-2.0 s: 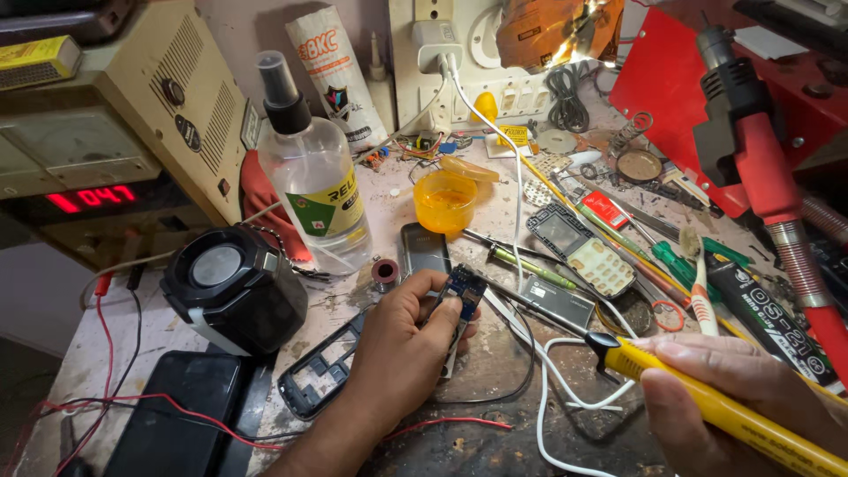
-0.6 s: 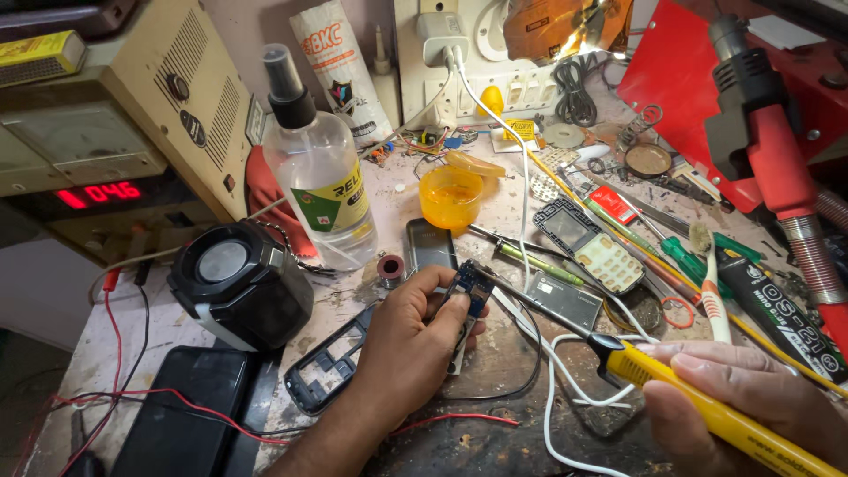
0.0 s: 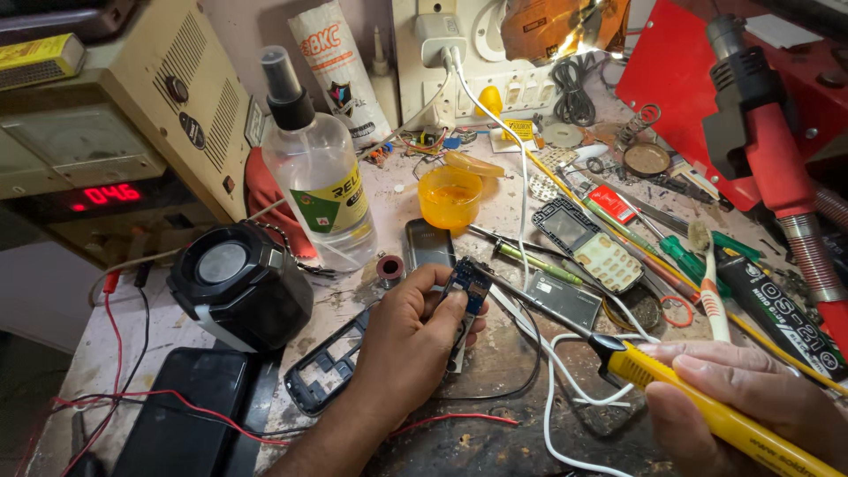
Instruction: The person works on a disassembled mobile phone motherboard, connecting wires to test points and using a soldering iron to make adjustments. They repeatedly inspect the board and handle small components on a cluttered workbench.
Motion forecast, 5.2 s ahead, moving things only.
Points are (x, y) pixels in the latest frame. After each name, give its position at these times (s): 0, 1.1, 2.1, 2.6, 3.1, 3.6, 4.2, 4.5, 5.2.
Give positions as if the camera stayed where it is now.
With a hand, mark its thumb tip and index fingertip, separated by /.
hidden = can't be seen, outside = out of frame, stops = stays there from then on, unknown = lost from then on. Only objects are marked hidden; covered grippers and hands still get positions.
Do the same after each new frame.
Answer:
right hand: (665, 380)/(706, 359) (668, 377)/(711, 352) (665, 379)/(708, 362) (648, 379)/(693, 356) (655, 373)/(699, 351) (664, 378)/(707, 353) (669, 381)/(713, 363) (676, 382)/(713, 361) (682, 372)/(713, 353)

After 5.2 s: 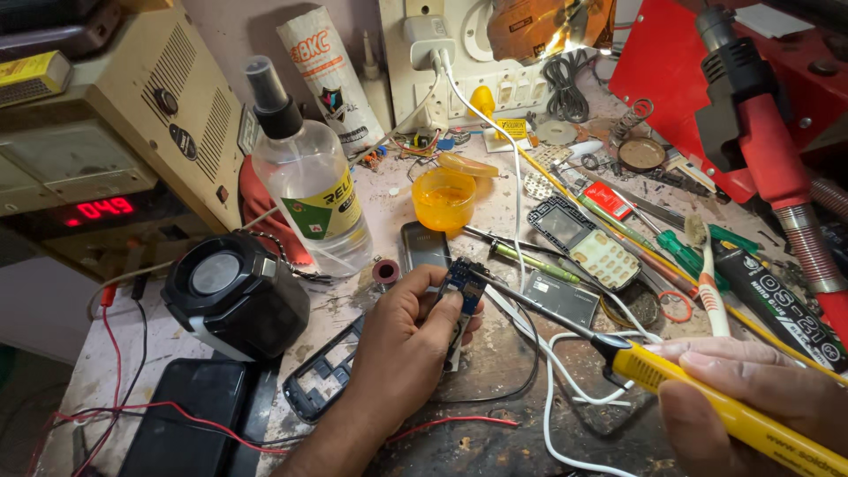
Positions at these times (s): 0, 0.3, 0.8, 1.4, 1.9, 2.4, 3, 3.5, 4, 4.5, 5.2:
right hand: (674, 365)/(704, 345) (675, 371)/(707, 347) (669, 372)/(706, 349) (669, 372)/(705, 345) (671, 377)/(707, 350) (675, 378)/(708, 353) (674, 378)/(707, 352) (687, 355)/(697, 329) (654, 376)/(698, 344) (688, 375)/(717, 349) (666, 371)/(705, 346)

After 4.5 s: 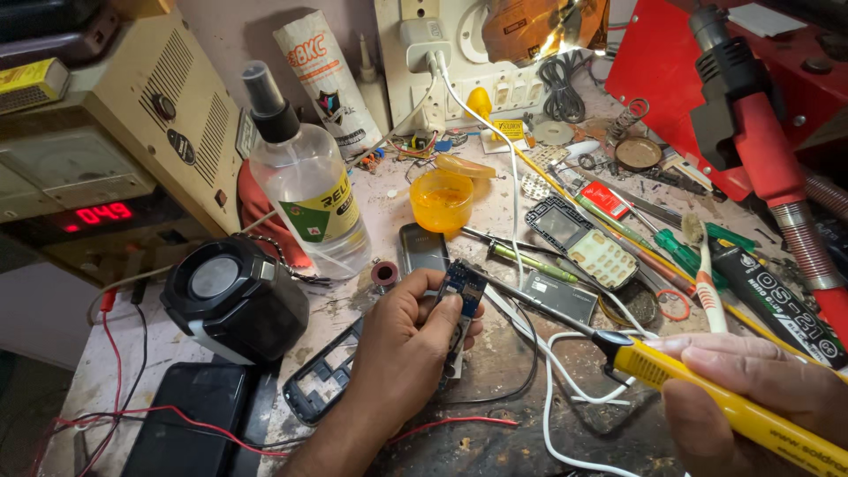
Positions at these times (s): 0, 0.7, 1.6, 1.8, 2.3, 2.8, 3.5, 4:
right hand: (685, 373)/(713, 347) (663, 370)/(701, 345) (669, 371)/(701, 345) (675, 373)/(710, 347) (669, 369)/(705, 346) (665, 371)/(703, 343) (683, 375)/(716, 347) (663, 372)/(702, 341)

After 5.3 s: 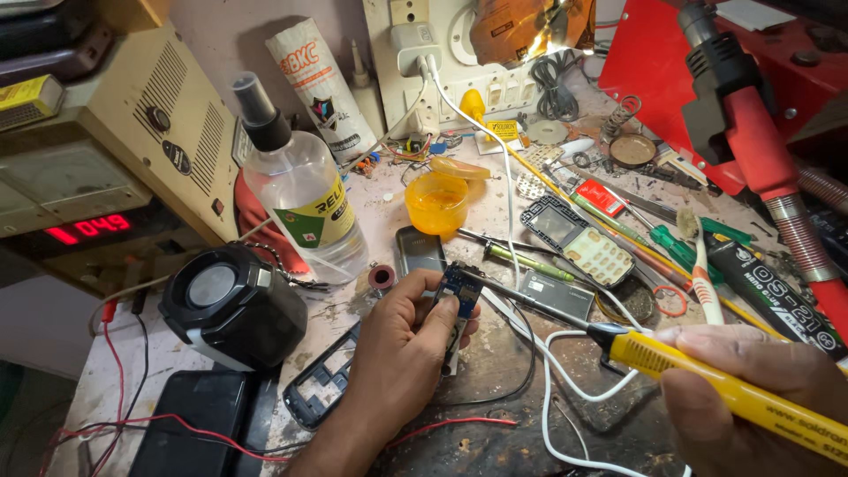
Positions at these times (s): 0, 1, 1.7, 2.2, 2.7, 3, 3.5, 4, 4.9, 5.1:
right hand: (683, 355)/(703, 322) (679, 361)/(711, 337) (667, 361)/(697, 337) (667, 366)/(696, 341) (663, 364)/(691, 340) (667, 366)/(699, 341) (667, 369)/(700, 339) stops

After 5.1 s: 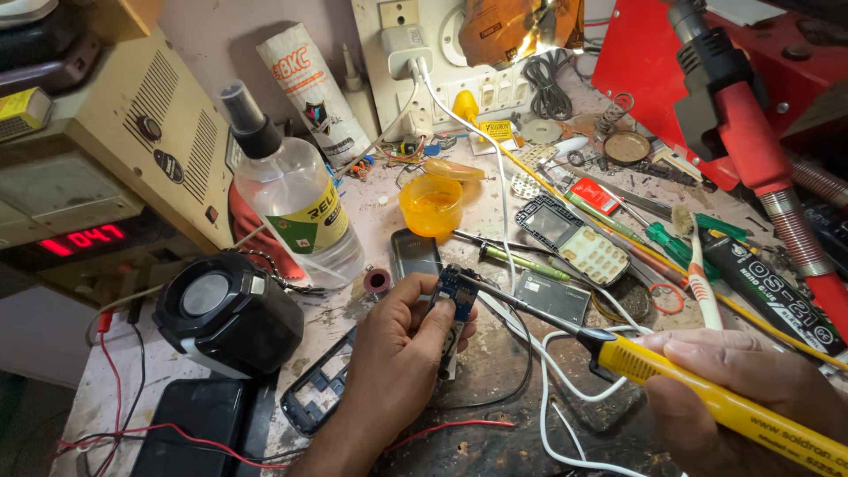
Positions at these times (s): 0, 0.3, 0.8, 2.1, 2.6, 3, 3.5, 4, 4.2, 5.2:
blue phone motherboard: (457, 293) (457, 293) (456, 294) (457, 294) (455, 295) (458, 293) (456, 310) (428, 294) (422, 291) (442, 315)
yellow soldering iron: (653, 368) (652, 369) (654, 370) (657, 371) (668, 365) (782, 157) (679, 62) (644, 110) stops
black test lead wire: (507, 396) (507, 396) (507, 396) (507, 396) (507, 396) (507, 396) (507, 396) (507, 396) (507, 396) (506, 368)
left hand: (451, 305)/(463, 303) (450, 305)/(462, 303) (451, 303)/(463, 303) (450, 304)/(462, 302) (449, 304)/(462, 305) (447, 302)/(457, 296) (459, 321)/(461, 296) (441, 303)/(432, 277) (453, 315)/(423, 276) (462, 335)/(429, 295)
right hand: (666, 369)/(694, 341) (664, 369)/(692, 340) (667, 362)/(694, 341) (667, 363)/(691, 339) (694, 359)/(710, 334) (752, 157)/(755, 169) (633, 89)/(667, 69) (549, 300)/(539, 284) (522, 316)/(527, 296) (506, 273)/(512, 259)

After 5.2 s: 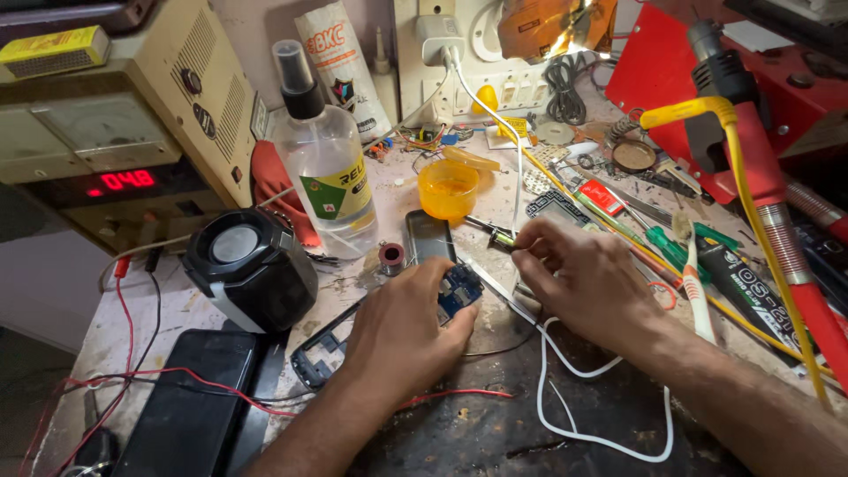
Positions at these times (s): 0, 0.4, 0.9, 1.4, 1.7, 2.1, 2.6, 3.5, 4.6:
blue phone motherboard: (457, 290) (451, 284) (468, 296) (465, 302) (466, 305) (464, 306) stops
black test lead wire: (510, 348) (508, 361) (511, 333) (514, 349) (514, 351) (513, 357) (529, 284) (520, 360) (513, 374)
red test lead wire: (453, 392) (453, 392) (453, 392) (453, 392) (453, 392) (453, 392) (436, 395) (467, 330) (445, 345)
left hand: (475, 310)/(446, 271) (484, 296)/(448, 269) (478, 304)/(482, 284) (472, 313)/(481, 298) (473, 318)/(480, 301) (473, 319)/(480, 306) (468, 317)/(472, 296) (469, 321)/(464, 299) (466, 325)/(465, 300)
right hand: (520, 256)/(526, 245) (496, 284)/(490, 257) (511, 265)/(506, 256) (506, 278)/(507, 276) (504, 279)/(505, 278) (502, 286)/(492, 263) (496, 413)/(502, 398) (513, 285)/(499, 271) (479, 288)/(473, 281)

